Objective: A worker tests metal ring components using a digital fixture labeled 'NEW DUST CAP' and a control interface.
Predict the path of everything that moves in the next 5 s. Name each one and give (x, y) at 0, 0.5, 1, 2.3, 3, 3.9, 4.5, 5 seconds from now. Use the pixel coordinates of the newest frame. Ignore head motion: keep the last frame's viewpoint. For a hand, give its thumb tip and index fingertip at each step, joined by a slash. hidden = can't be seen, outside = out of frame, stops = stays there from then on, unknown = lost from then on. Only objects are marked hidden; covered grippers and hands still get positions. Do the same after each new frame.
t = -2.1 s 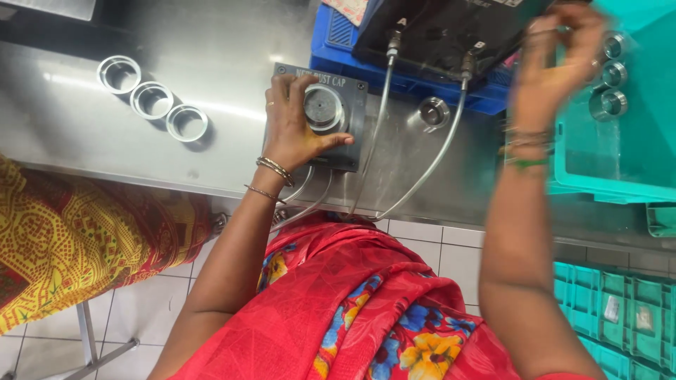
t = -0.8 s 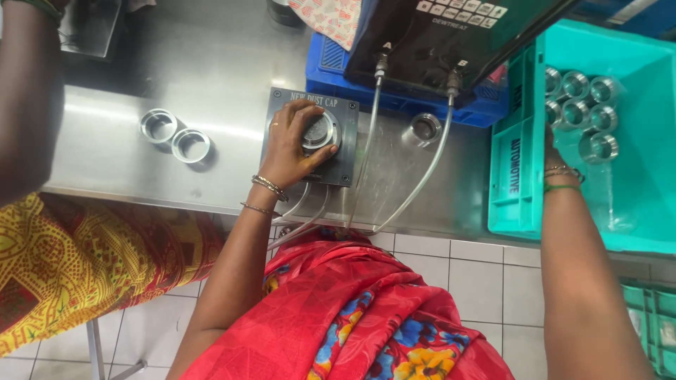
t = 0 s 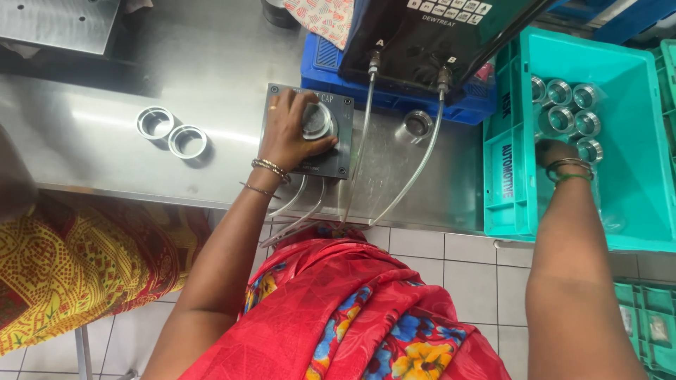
shiny metal ring: (314, 119) (214, 125) (185, 131) (175, 133) (175, 133) (175, 133) (175, 133) hidden
shiny metal ring: hidden (552, 110) (283, 129) (321, 126) (215, 148) (143, 117) stops
shiny metal ring: hidden hidden hidden hidden (554, 107) (286, 135) (316, 128) (275, 97)
shiny metal ring: (559, 119) (559, 119) (559, 119) (559, 119) (559, 119) (559, 119) (570, 129) (566, 146)
shiny metal ring: (187, 141) (187, 141) (141, 155) (131, 157) stops
left hand: (333, 141)/(314, 99) (242, 130)/(212, 129) (207, 137)/(177, 128) (332, 155)/(312, 106) (240, 154)/(209, 155) (339, 166)/(314, 114) (323, 174)/(303, 112) (307, 119)/(264, 119)
right hand: (551, 138)/(547, 132) (604, 100)/(579, 104) (282, 140)/(290, 110) (525, 171)/(529, 145) (571, 99)/(574, 91) (590, 59)/(602, 51) (542, 150)/(566, 132) (542, 148)/(560, 137)

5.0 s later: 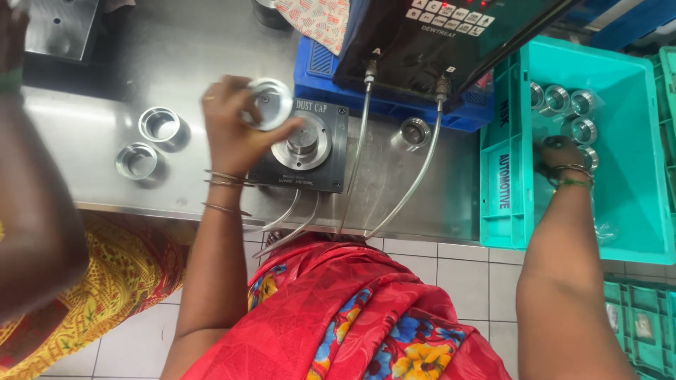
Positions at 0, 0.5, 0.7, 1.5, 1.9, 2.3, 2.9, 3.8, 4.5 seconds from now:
shiny metal ring: (268, 103) (178, 154) (142, 145) (112, 148) stops
shiny metal ring: (553, 147) (362, 124) (295, 137) (299, 143) (303, 147) (255, 107) (174, 152) (133, 148) (133, 148)
shiny metal ring: (587, 159) (587, 159) (587, 159) (581, 164) (578, 167) (568, 153) (338, 135) (298, 141) (304, 134)
left hand: (299, 122)/(256, 123) (217, 160)/(187, 159) (172, 143)/(148, 136) (295, 172)/(275, 119) (325, 178)/(305, 119) (289, 128)/(251, 117) (204, 156)/(175, 147) (308, 170)/(291, 111) (325, 158)/(303, 117)
right hand: (531, 149)/(548, 138) (347, 150)/(358, 99) (281, 162)/(285, 112) (543, 155)/(568, 150) (539, 161)/(569, 160) (542, 152)/(566, 145) (325, 159)/(328, 113) (525, 129)/(541, 111) (519, 147)/(524, 123)

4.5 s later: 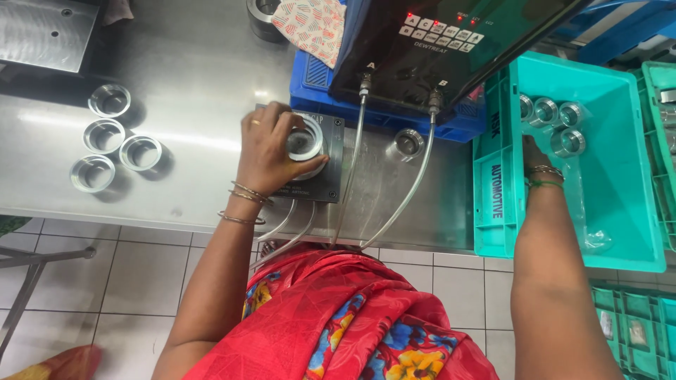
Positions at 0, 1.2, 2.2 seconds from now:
shiny metal ring: (302, 138) (156, 121) (156, 121)
left hand: (323, 161)/(301, 121) (226, 135)/(203, 125) (330, 173)/(305, 115)
right hand: (513, 152)/(518, 128) (299, 162)/(314, 99) (518, 127)/(524, 122)

